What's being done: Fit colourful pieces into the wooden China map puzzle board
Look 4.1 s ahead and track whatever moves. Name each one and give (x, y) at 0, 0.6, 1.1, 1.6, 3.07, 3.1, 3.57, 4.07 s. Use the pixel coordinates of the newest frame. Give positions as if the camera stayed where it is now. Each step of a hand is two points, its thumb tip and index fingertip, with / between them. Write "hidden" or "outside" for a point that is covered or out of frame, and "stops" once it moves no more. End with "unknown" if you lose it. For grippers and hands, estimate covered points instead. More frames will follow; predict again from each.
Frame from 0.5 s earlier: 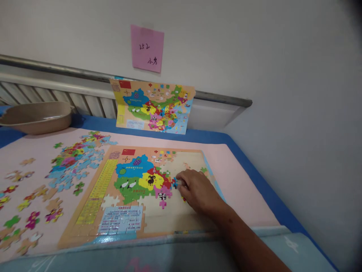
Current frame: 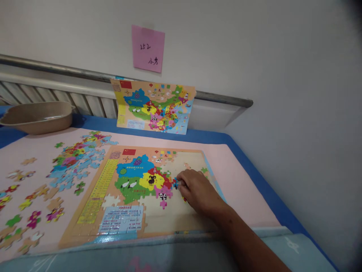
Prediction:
right hand: (184, 185)/(183, 188) (183, 186)/(180, 187) (181, 185)/(179, 185) (180, 184)/(180, 186) (180, 185)/(174, 187) (179, 186)/(173, 187) (178, 183)/(177, 184) (178, 183)/(177, 187)

